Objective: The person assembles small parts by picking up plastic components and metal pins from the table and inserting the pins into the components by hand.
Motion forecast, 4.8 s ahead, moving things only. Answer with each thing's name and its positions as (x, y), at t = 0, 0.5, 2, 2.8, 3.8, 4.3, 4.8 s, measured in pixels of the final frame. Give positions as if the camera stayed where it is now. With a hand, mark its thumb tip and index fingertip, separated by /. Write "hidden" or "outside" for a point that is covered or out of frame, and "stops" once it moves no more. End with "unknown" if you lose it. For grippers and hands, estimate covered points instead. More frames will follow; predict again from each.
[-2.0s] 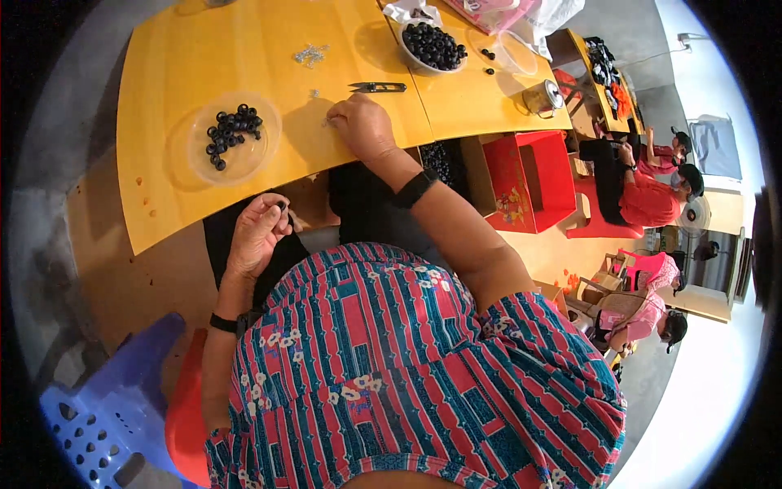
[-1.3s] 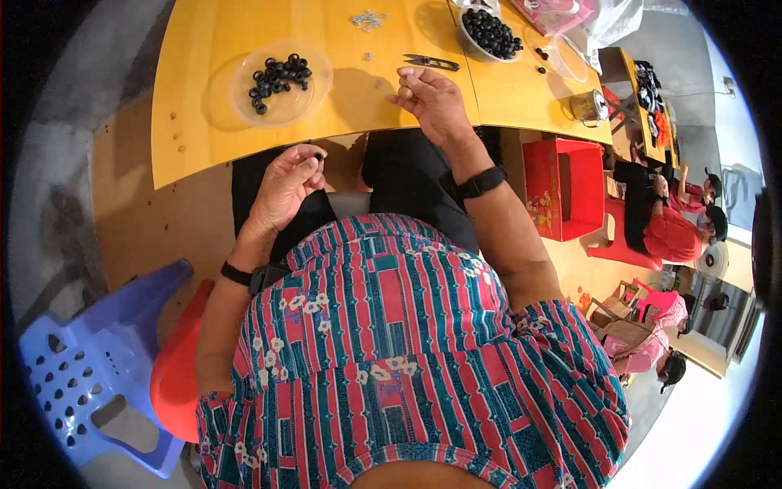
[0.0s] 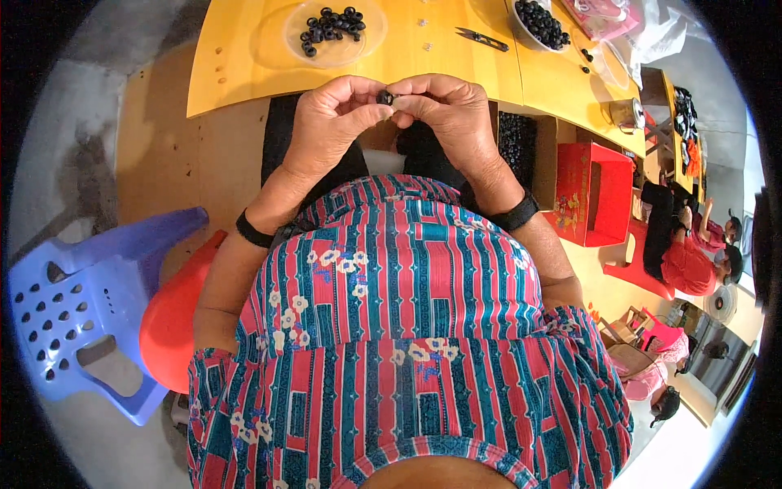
black plastic barrel housing: (384, 98) hidden (367, 129) (377, 107) (382, 97) (391, 101) (393, 102)
black plastic plunger insert: hidden hidden hidden (411, 77) (401, 90) (406, 99) (408, 99)
left hand: (384, 109)/(382, 93) (380, 128)/(386, 119) (366, 138)/(368, 126) (376, 117)/(379, 107) (383, 109)/(382, 95) (394, 115)/(388, 100) (397, 115)/(392, 99)
right hand: (400, 99)/(393, 93) (392, 126)/(383, 112) (373, 52)/(375, 53) (420, 78)/(405, 62) (405, 101)/(399, 86) (410, 106)/(404, 95) (411, 106)/(409, 97)

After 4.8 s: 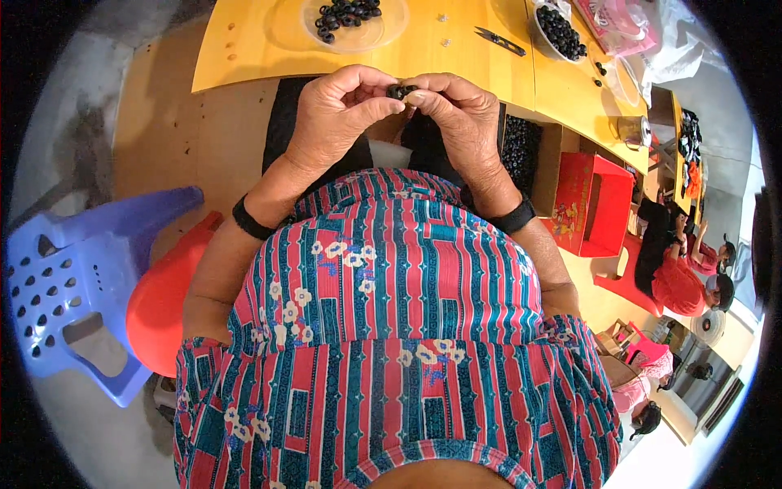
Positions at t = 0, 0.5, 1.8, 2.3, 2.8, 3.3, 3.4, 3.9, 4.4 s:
left hand: (397, 105)/(393, 89) (397, 106)/(395, 91) (395, 105)/(391, 92) (393, 107)/(391, 94) (384, 99)/(393, 87) (382, 96)/(396, 88) stops

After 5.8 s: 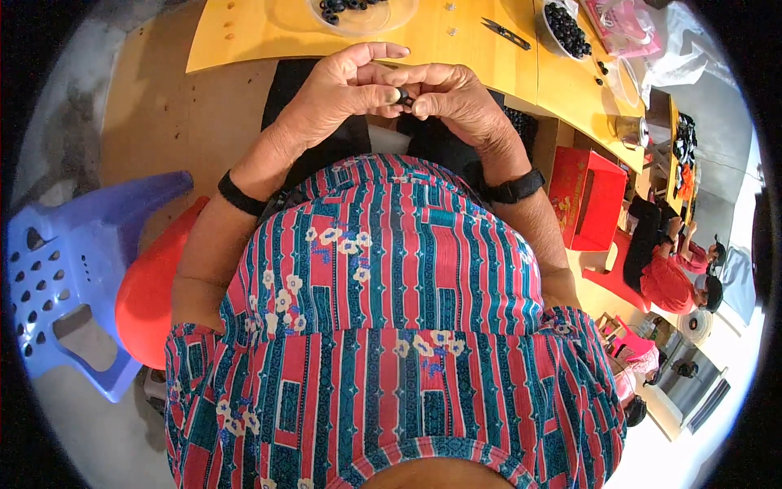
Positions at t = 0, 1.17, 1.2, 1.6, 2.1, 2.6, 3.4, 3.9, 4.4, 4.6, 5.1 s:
black plastic barrel housing: (402, 97) (400, 86) (400, 85) (401, 89) (401, 83) (398, 87) (397, 69) (394, 72) (395, 81) stops
black plastic plunger insert: (408, 101) (403, 91) (404, 90) (405, 92) (403, 87) (401, 89) (401, 73) (398, 74) (399, 84) stops
left hand: (395, 91)/(403, 55) (394, 75)/(403, 58) (394, 75)/(404, 58) (398, 76)/(407, 61) (389, 74)/(403, 65) (395, 78)/(405, 64) (386, 65)/(396, 52) (386, 68)/(393, 51) (389, 76)/(398, 56) stops
right hand: (410, 105)/(389, 78) (406, 97)/(393, 78) (406, 96)/(393, 78) (407, 97)/(390, 78) (407, 94)/(393, 75) (406, 94)/(389, 78) (405, 83)/(406, 87) (403, 87)/(405, 75) (405, 94)/(408, 92) (406, 91)/(398, 81) (401, 96)/(390, 85)

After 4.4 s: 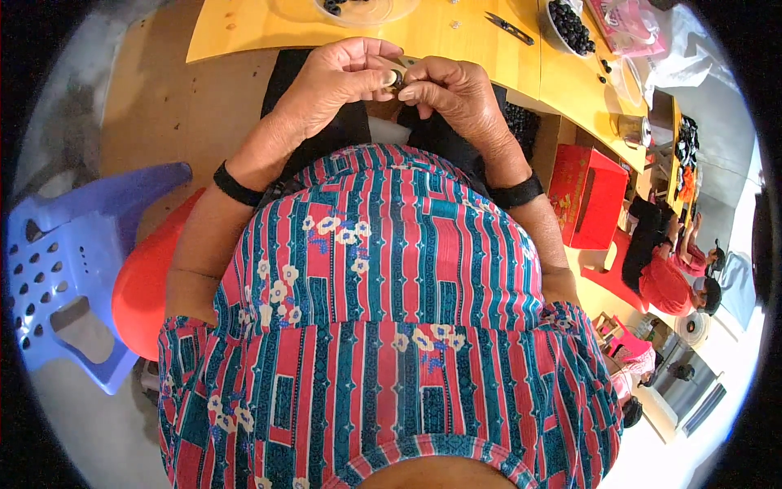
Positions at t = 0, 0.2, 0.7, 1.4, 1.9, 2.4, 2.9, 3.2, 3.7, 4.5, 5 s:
black plastic barrel housing: (395, 81) (397, 82) (397, 86) (408, 74) (402, 68) (402, 70) (400, 69) (398, 72) (445, 53) hidden hidden
black plastic plunger insert: (398, 83) (399, 85) (398, 88) (408, 74) (403, 68) (403, 70) (401, 69) (399, 73) (445, 53) hidden hidden
left hand: (388, 75)/(398, 55) (392, 76)/(400, 56) (392, 77)/(401, 65) (394, 76)/(412, 60) (385, 60)/(400, 47) (404, 79)/(411, 56) (426, 92)/(407, 64) (420, 86)/(393, 71) (382, 64)/(391, 62) (352, 107)/(359, 101) (371, 108)/(377, 100)
right hand: (404, 94)/(407, 92) (405, 91)/(398, 81) (400, 96)/(389, 84) (409, 85)/(403, 69) (397, 83)/(395, 60) (399, 83)/(393, 65) (399, 82)/(398, 62) (398, 79)/(395, 65) (440, 62)/(434, 44) (552, 20)/(556, 16) (397, 9)/(388, 1)

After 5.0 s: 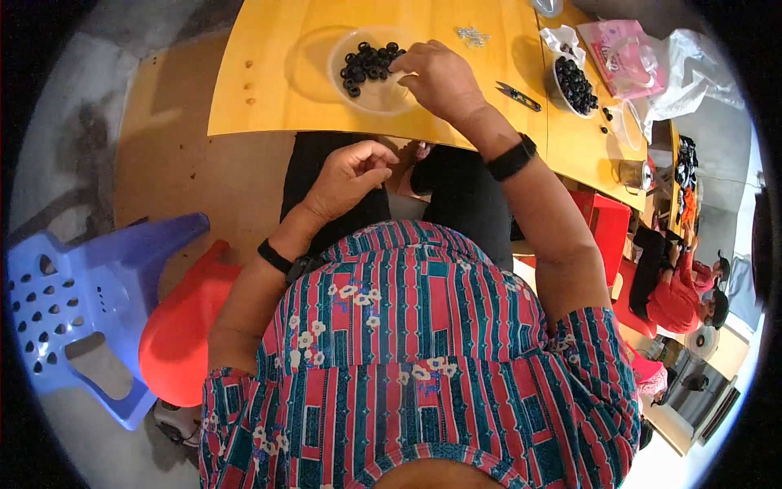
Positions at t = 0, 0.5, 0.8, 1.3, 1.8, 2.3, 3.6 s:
black plastic barrel housing: hidden hidden (380, 69) (395, 162) (390, 164) (385, 166) hidden
small metal spring pin: (463, 97) (463, 97) (463, 97) (463, 97) (463, 97) (467, 108) (443, 104)
left hand: (387, 173)/(392, 165) (395, 173)/(402, 167) (396, 171)/(403, 164) (387, 162)/(402, 166) (385, 166)/(396, 163) (381, 160)/(386, 159) (423, 113)/(423, 94)
right hand: (408, 75)/(400, 67) (382, 83)/(387, 70) (382, 76)/(390, 64) (402, 171)/(396, 154) (401, 177)/(395, 158) (472, 110)/(473, 106) (438, 108)/(441, 103)

